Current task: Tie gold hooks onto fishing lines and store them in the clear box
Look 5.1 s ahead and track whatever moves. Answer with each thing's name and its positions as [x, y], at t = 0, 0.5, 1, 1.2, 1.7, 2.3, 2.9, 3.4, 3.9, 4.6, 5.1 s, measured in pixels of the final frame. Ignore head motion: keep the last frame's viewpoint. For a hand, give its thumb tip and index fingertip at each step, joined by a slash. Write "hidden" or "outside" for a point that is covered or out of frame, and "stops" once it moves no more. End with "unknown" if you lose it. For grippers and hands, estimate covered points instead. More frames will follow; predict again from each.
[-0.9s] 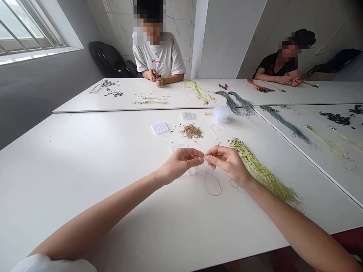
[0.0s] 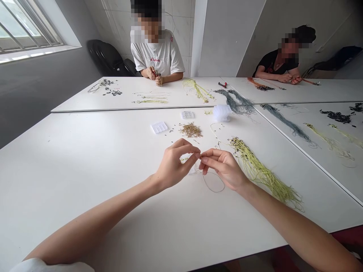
thin yellow-green fishing line: [212, 178] [213, 177] [214, 177] [213, 178] [213, 174] [212, 170] [211, 170] [210, 172] [207, 174] [196, 168] [199, 176]
small gold hook: [200, 156] [198, 155] [200, 161] [199, 165] [203, 168] [203, 164] [198, 162] [201, 167] hidden hidden hidden
left hand: [198, 155]/[201, 155] [196, 152]/[197, 154] [199, 163]/[202, 162] [197, 165]/[200, 169] [197, 167]/[198, 173] [199, 163]/[197, 172] [194, 161]/[193, 170] [200, 167]/[199, 175] [199, 164]/[198, 175] [198, 163]/[202, 168] [198, 176]/[206, 173]
right hand: [204, 159]/[200, 159] [203, 160]/[201, 162] [203, 163]/[202, 167] [201, 167]/[201, 170] [206, 164]/[208, 167] [207, 161]/[211, 165] [203, 164]/[204, 164] [204, 167]/[206, 169] [202, 172]/[207, 173] [205, 164]/[204, 168] [201, 178]/[203, 181]

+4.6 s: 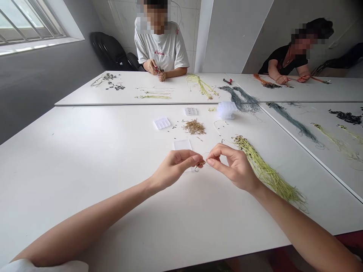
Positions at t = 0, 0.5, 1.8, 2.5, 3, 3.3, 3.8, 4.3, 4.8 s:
thin yellow-green fishing line: [200, 165] [202, 172] [201, 175] [202, 169] [205, 168] [204, 163] [206, 165] [205, 166] [202, 169]
small gold hook: hidden hidden hidden hidden [202, 160] [203, 157] [205, 152] [205, 151] [208, 152]
left hand: [202, 159]/[206, 165] [201, 172]/[210, 170] [196, 178]/[205, 177] [197, 178]/[200, 182] [202, 165]/[202, 167] [203, 160]/[204, 164] [205, 156]/[207, 158] [207, 157]/[202, 155] [209, 158]/[207, 162]
right hand: [210, 161]/[208, 165] [205, 174]/[206, 177] [204, 179]/[203, 181] [203, 181]/[203, 182] [205, 164]/[204, 168] [206, 161]/[205, 163] [208, 155]/[208, 159] [209, 156]/[207, 157] [211, 156]/[210, 157]

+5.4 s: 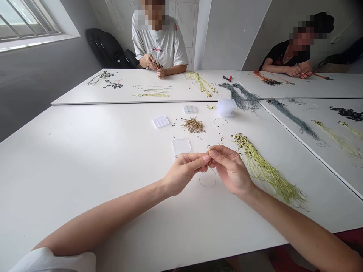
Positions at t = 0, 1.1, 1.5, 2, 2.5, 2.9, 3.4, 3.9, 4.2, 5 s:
thin yellow-green fishing line: [208, 169] [209, 152] [210, 152] [212, 151] [210, 152] [215, 150] [208, 155] [205, 166] stops
small gold hook: [209, 149] [210, 147] [212, 150] [214, 149] [212, 150] [218, 143] [209, 153] hidden hidden [202, 160]
left hand: [210, 157]/[214, 167] [207, 153]/[210, 167] [208, 155]/[210, 168] [208, 155]/[213, 167] [207, 154]/[210, 166] [209, 161]/[212, 171] [200, 155]/[198, 162] [202, 161]/[205, 164] [209, 171]/[207, 167] [201, 154]/[202, 159]
right hand: [212, 153]/[211, 154] [212, 154]/[207, 152] [211, 156]/[209, 153] [213, 153]/[211, 154] [211, 155]/[209, 152] [217, 147]/[216, 148] [208, 157]/[208, 160] [204, 167]/[203, 169] [201, 171]/[201, 174] [204, 166]/[202, 168]

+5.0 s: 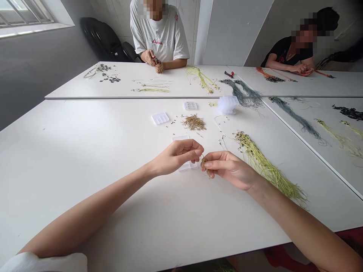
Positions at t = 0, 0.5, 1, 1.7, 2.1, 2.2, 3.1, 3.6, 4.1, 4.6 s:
thin yellow-green fishing line: [206, 165] [209, 157] [209, 157] [207, 153] [208, 153] [209, 157] [208, 165] [208, 165] [208, 164] [204, 161]
small gold hook: [203, 159] [208, 149] [209, 147] [208, 147] [209, 149] [211, 148] [205, 156] [204, 156] [204, 154] [203, 152]
left hand: [202, 153]/[203, 157] [199, 149]/[198, 152] [208, 158]/[212, 170] [208, 159]/[209, 172] [206, 159]/[208, 170] [201, 154]/[204, 156] [202, 159]/[203, 165] [203, 156]/[201, 165] [204, 158]/[206, 163] [206, 158]/[211, 160]
right hand: [206, 166]/[204, 167] [209, 157]/[208, 159] [210, 154]/[209, 159] [208, 155]/[207, 157] [209, 155]/[208, 157] [210, 155]/[209, 156] [207, 164]/[209, 168] [206, 164]/[207, 168] [207, 162]/[206, 164] [206, 158]/[203, 161]

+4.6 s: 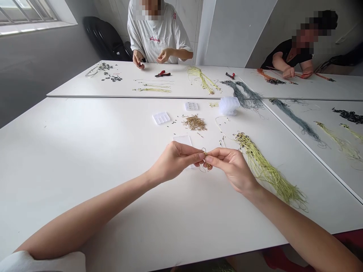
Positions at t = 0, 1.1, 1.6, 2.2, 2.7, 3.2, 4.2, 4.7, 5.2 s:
thin yellow-green fishing line: [205, 161] [206, 159] [210, 156] [204, 169] [205, 176] [202, 180] [203, 178] [204, 176] [206, 165]
small gold hook: [204, 152] [204, 151] [209, 146] [205, 158] [203, 165] [198, 174] [197, 175] [201, 171] [204, 156]
left hand: [207, 158]/[211, 161] [204, 154]/[207, 159] [205, 168]/[207, 170] [204, 157]/[207, 162] [201, 168]/[205, 171] [201, 172]/[202, 174] [202, 169]/[199, 176] [202, 165]/[202, 173] [201, 156]/[203, 163]
right hand: [207, 158]/[204, 161] [207, 158]/[205, 160] [211, 153]/[210, 154] [205, 163]/[203, 163] [203, 173]/[203, 175] [200, 176]/[199, 177] [201, 175]/[199, 176] [202, 172]/[203, 177] [207, 159]/[207, 161]

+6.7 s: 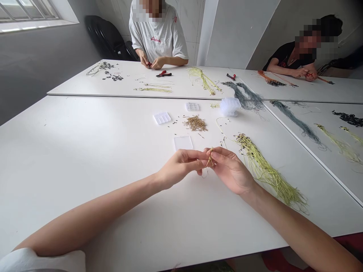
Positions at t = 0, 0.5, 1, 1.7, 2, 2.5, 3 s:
thin yellow-green fishing line: [209, 161] [206, 163] [202, 165] [204, 172] [207, 163] [205, 162] [203, 161]
small gold hook: [210, 151] [209, 153] [207, 152] [202, 155] [210, 148] [205, 151] [203, 157]
left hand: [209, 164]/[216, 164] [207, 162]/[208, 172] [203, 157]/[203, 161] [200, 149]/[200, 159] [206, 164]/[214, 169] [203, 153]/[201, 164] [199, 147]/[195, 156]
right hand: [213, 155]/[212, 156] [211, 156]/[210, 158] [209, 157]/[209, 158] [205, 162]/[203, 164] [210, 155]/[208, 156] [207, 158]/[206, 161] [206, 165]/[203, 167]

